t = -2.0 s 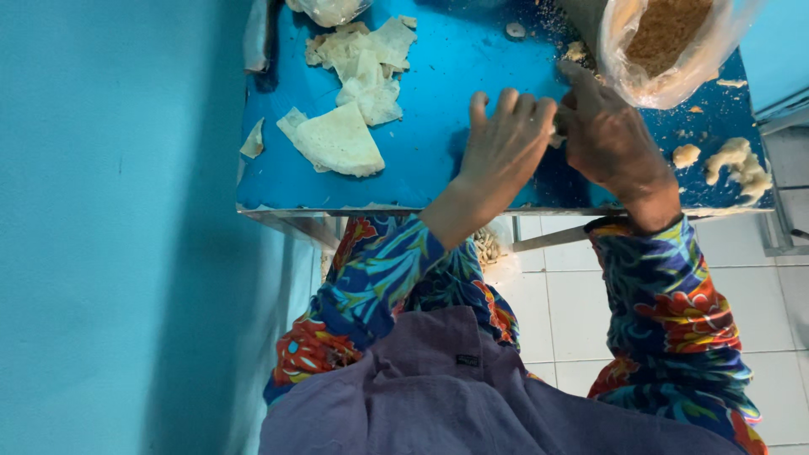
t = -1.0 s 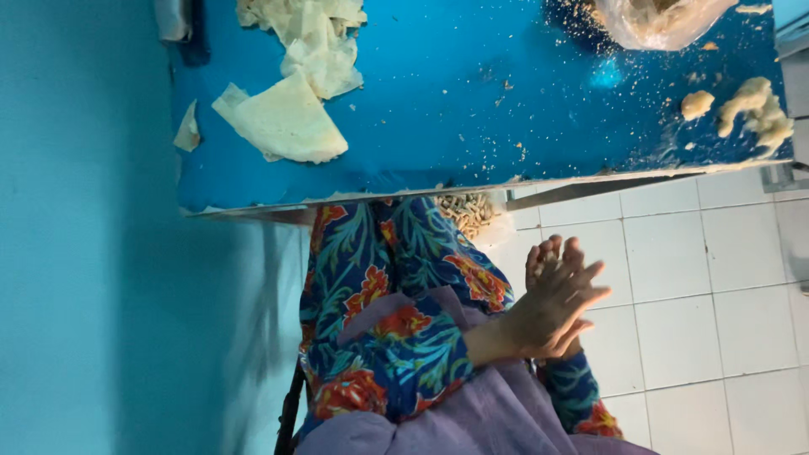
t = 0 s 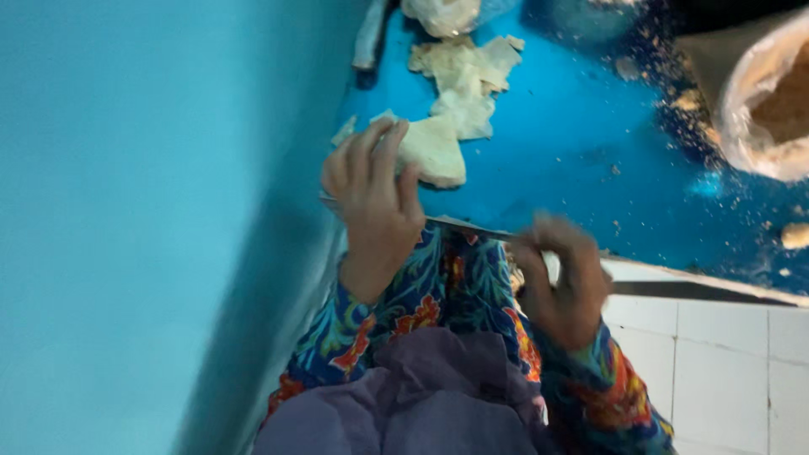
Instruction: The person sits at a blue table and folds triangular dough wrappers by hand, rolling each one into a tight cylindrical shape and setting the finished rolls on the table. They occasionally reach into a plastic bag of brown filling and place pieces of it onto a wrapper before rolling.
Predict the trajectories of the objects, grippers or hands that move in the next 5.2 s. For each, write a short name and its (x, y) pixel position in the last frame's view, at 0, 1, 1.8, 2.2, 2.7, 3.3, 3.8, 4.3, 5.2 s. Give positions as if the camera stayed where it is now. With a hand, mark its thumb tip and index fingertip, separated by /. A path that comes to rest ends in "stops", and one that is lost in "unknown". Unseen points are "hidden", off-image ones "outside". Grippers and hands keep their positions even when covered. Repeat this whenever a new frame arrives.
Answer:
stack of triangular dough wrappers: (431, 152) (699, 96) (623, 174) (508, 175) (513, 196) (502, 197) (493, 200) (440, 176) (426, 173)
thin triangular dough wrapper: hidden hidden hidden hidden hidden hidden (536, 196) (604, 194) (658, 169)
translucent triangular dough wrapper: hidden (484, 181) (437, 145) (419, 126) stops
left hand: (413, 162)/(403, 129) (427, 172)/(420, 135) (426, 122)/(441, 95) (441, 159)/(488, 106) (445, 158)/(503, 129) (475, 175)/(480, 141) (491, 185)/(489, 154) (464, 168)/(423, 133) (494, 128)/(491, 122)
right hand: (527, 250)/(544, 226) (732, 99)/(747, 51) (651, 176)/(701, 112) (526, 193)/(549, 137) (536, 198)/(579, 117) (533, 198)/(552, 140) (564, 190)/(569, 156) (631, 201)/(651, 156) (712, 182)/(740, 134)

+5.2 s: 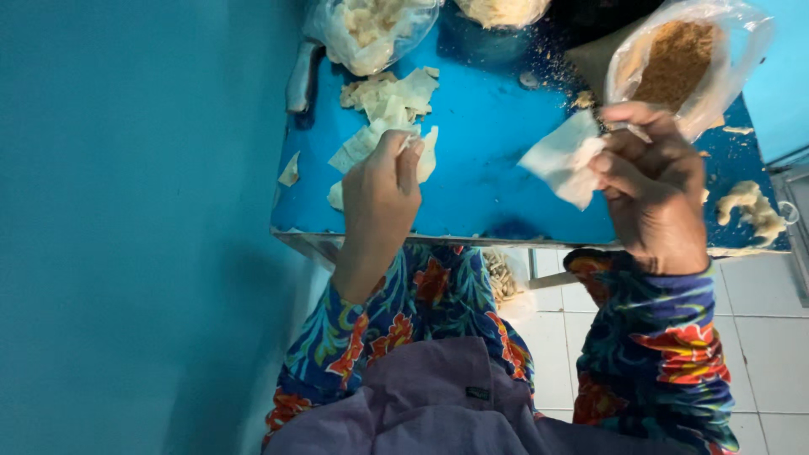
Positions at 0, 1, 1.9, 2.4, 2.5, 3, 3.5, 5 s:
thin triangular dough wrapper: (565, 159) (484, 198) (488, 216) stops
thin ragged dough wrapper: (423, 153) (398, 144) stops
left hand: (418, 145)/(415, 140) (474, 209)/(480, 189) (462, 247)/(472, 225) (464, 240)/(471, 226) (465, 241)/(468, 226) (462, 243)/(467, 228) (463, 244)/(465, 233) (449, 184)/(456, 177)
right hand: (599, 161)/(610, 119) (505, 224)/(494, 180) (770, 267)/(741, 236) (545, 218)/(490, 196) (514, 217)/(473, 193) (537, 216)/(491, 191) (441, 129)/(426, 97) (519, 148)/(518, 101)

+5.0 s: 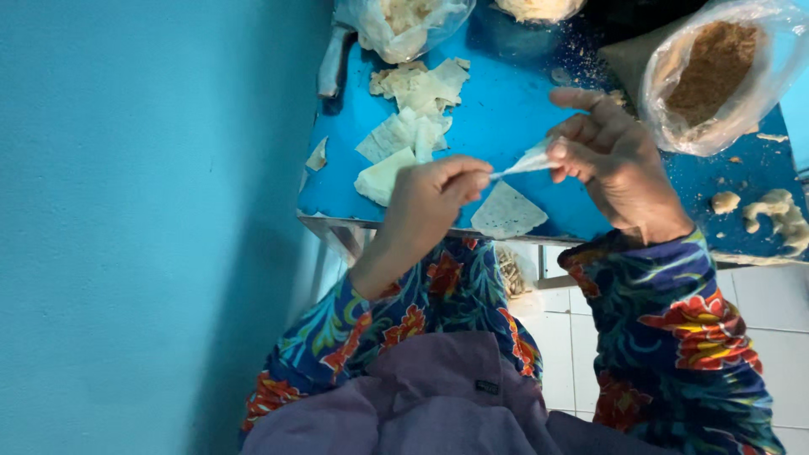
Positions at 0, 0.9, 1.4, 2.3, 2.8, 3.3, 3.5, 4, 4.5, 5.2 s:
thin triangular dough wrapper: (507, 212) (499, 206) (523, 213) stops
small dough wrapper scrap: (533, 159) (505, 213) (509, 217) (509, 221) (511, 219) (512, 219) hidden hidden hidden (526, 207)
narrow strip of dough wrapper: (496, 176) (363, 84) stops
left hand: (480, 178)/(486, 171) (493, 246)/(495, 230) (478, 240)/(494, 229) (491, 245)/(503, 217) (509, 248)/(511, 216) (508, 240)/(513, 209) (501, 212)/(513, 212) (499, 212)/(513, 206) (506, 202)/(510, 206) (519, 186)/(524, 196)
right hand: (554, 145)/(555, 97) (499, 215)/(506, 153) (624, 140)/(639, 104) (630, 66)/(665, 24) (625, 63)/(654, 28) (616, 53)/(637, 24) (616, 51)/(636, 25) (642, 51)/(658, 32) (701, 44)/(712, 35) (577, 213)/(590, 189)

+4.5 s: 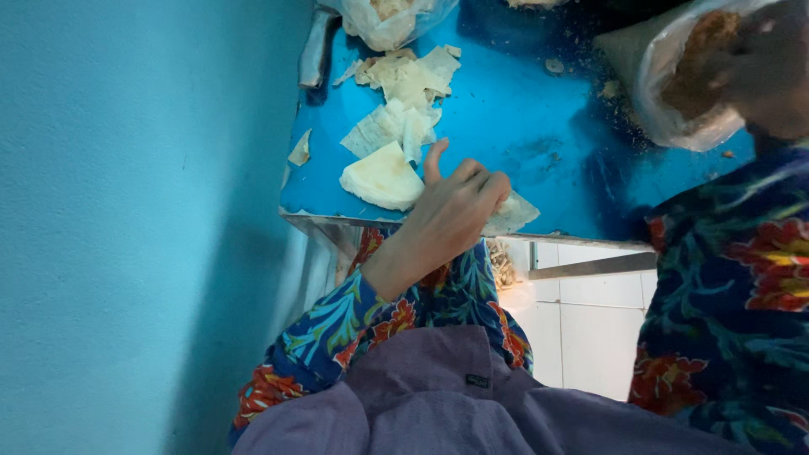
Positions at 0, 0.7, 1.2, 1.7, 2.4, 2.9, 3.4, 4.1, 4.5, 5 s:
thin triangular dough wrapper: (514, 212) (514, 212) (514, 212) (500, 210) (489, 204) (502, 206) (497, 202) (493, 187) (496, 181) (498, 182)
pinch of brown filling: hidden (559, 209) (572, 217) (507, 199) (504, 208) (502, 214) hidden hidden hidden hidden
left hand: (496, 195)/(500, 199) (509, 180)/(514, 190) (493, 214)/(497, 222) (476, 213)/(482, 222) (473, 219)/(471, 221) (469, 237)/(486, 218) (483, 242)/(499, 224) (483, 209)/(492, 207) (485, 206)/(490, 205) (481, 212)/(488, 196)
right hand: (694, 33)/(705, 23) (568, 207)/(580, 182) (581, 212)/(598, 190) (512, 199)/(530, 172) (519, 217)/(514, 181) (549, 214)/(540, 177) (521, 218)/(528, 182) (502, 201)/(496, 146) (516, 201)/(510, 163) (511, 210)/(513, 168)

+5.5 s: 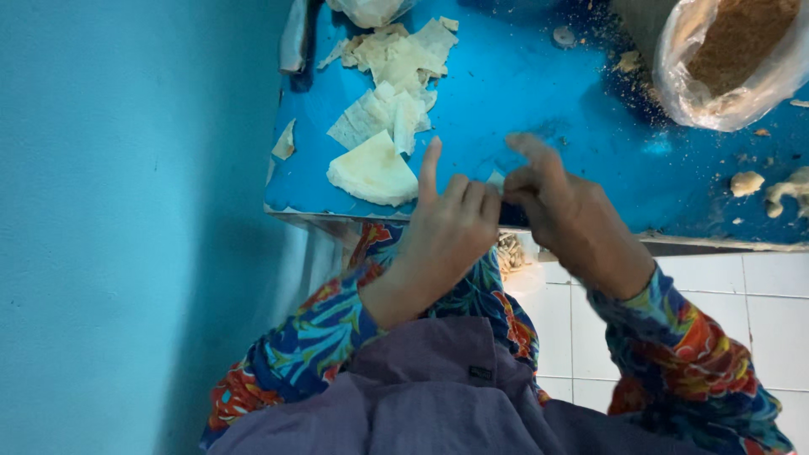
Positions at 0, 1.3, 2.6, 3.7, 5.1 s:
thin ragged dough wrapper: (410, 120) (452, 135) (512, 181) stops
left hand: (480, 200)/(480, 200) (442, 111)/(434, 126) (500, 222)/(500, 195) (488, 232)/(489, 197) (484, 204)/(471, 196)
right hand: (522, 196)/(521, 145) (552, 280)/(553, 259) (774, 234)/(787, 201) (533, 157)/(490, 134) (679, 37)/(678, 10)

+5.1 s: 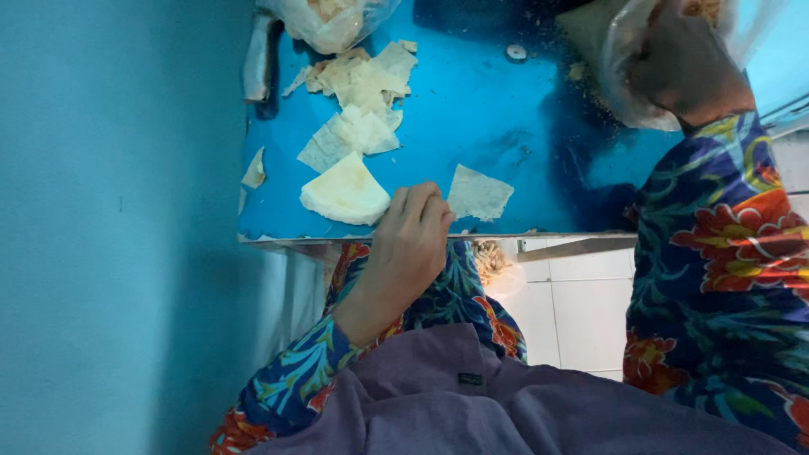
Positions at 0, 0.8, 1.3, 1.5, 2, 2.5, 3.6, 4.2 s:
thin ragged dough wrapper: (479, 193) (479, 193) (479, 193) (479, 193) (483, 192) (475, 187) stops
pinch of brown filling: hidden (548, 138) (472, 200) (477, 200) (477, 200) hidden hidden hidden
left hand: (456, 217)/(443, 211) (436, 213)/(439, 209) (439, 211)/(439, 210) (445, 209)/(444, 205) (447, 228)/(465, 200) (462, 228)/(473, 204) (462, 212)/(466, 198) (459, 193)/(460, 181)
right hand: (617, 50)/(613, 27) (546, 145)/(542, 135) (505, 202)/(476, 169) (513, 193)/(508, 159) (516, 192)/(502, 152) (490, 197)/(480, 159) (495, 205)/(477, 159) (491, 183)/(469, 137)

